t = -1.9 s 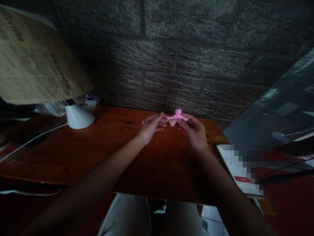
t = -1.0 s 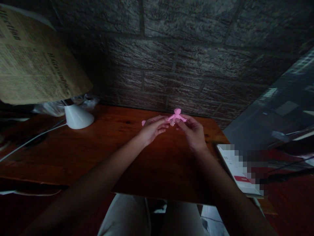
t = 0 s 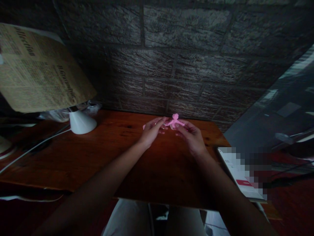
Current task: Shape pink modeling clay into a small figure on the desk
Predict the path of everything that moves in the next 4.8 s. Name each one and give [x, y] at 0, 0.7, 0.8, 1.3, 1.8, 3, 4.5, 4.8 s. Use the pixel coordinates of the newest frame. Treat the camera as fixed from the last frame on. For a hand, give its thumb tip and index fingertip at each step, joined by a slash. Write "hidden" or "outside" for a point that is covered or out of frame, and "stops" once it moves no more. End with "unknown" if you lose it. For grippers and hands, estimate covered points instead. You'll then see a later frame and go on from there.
pink clay figure: [175, 121] [174, 121] [173, 121] [170, 121] [168, 119] [172, 122] stops
left hand: [167, 117]/[169, 119] [173, 126]/[171, 120] [173, 127]/[172, 120] [171, 125]/[170, 119] [170, 124]/[168, 116] [172, 127]/[172, 121] stops

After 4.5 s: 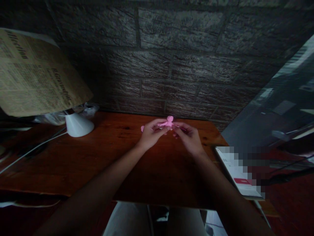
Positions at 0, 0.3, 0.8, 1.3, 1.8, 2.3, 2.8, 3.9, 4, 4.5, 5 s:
left hand: [170, 129]/[168, 122] [170, 130]/[169, 123] [170, 129]/[169, 122] [170, 129]/[169, 122] [171, 130]/[169, 124] [170, 128]/[168, 121] [169, 127]/[168, 122] [168, 123]/[163, 119] [167, 123]/[164, 120] [168, 124]/[163, 116] [169, 129]/[168, 124]
right hand: [172, 126]/[170, 125] [172, 126]/[170, 126] [174, 125]/[173, 124] [173, 125]/[170, 123] [173, 127]/[170, 126] [172, 128]/[170, 122] [171, 128]/[170, 120] [172, 126]/[174, 114] [172, 127]/[175, 114] [170, 128]/[174, 113] [167, 131]/[170, 121]

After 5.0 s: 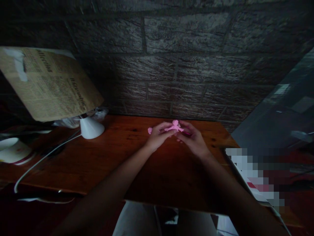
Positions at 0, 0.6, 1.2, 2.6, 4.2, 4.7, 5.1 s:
pink clay figure: [175, 127] [179, 125] [176, 128] [177, 129] [175, 136] stops
left hand: [176, 131]/[175, 126] [163, 115]/[168, 121] [174, 129]/[175, 127] [173, 128]/[174, 123] [174, 138]/[175, 129] [173, 141]/[174, 128] [172, 141]/[175, 127]
right hand: [174, 133]/[176, 123] [177, 133]/[177, 125] [175, 136]/[176, 125] [175, 135]/[175, 126] [180, 134]/[181, 125] stops

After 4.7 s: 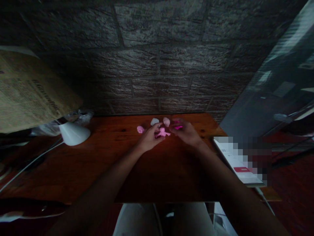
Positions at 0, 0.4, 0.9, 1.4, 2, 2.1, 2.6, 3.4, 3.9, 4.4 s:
pink clay lump: [140, 129] [140, 129] [140, 129] [144, 128] [160, 127] [160, 127] [159, 128] [163, 126] [143, 117] [158, 132]
left hand: [164, 138]/[164, 125] [163, 138]/[165, 124] [161, 135]/[160, 124] [148, 130]/[148, 129] [163, 133]/[165, 124] [163, 131]/[164, 125] [164, 132]/[166, 125] [162, 131]/[166, 122] [147, 113]/[148, 114] [165, 133]/[165, 127]
right hand: [171, 130]/[169, 123] [170, 132]/[167, 125] [170, 131]/[166, 125] [170, 129]/[167, 125] [164, 128]/[161, 125] [164, 127]/[161, 124] [162, 129]/[162, 128] [165, 127]/[165, 123] [180, 116]/[179, 120] [163, 131]/[162, 125]

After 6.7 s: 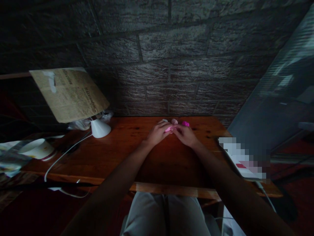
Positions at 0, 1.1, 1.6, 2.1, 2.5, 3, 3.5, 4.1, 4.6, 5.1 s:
pink clay lump: [169, 129] [150, 127] stops
small pink clay piece: hidden [174, 126] [172, 128] [167, 126] stops
left hand: [172, 132]/[174, 127] [153, 127]/[152, 123] [174, 134]/[176, 126] [169, 127]/[170, 127] [169, 128]/[173, 124] [171, 131]/[174, 122] [170, 128]/[172, 128] [169, 126]/[171, 124] [170, 128]/[170, 130] [170, 127]/[173, 125]

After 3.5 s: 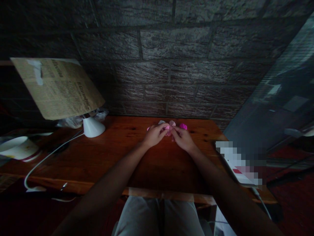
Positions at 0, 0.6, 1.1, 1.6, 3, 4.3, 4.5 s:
right hand: [169, 127]/[167, 135] [169, 127]/[167, 134] [167, 128]/[166, 134] [169, 126]/[164, 133] [172, 124]/[171, 126] stops

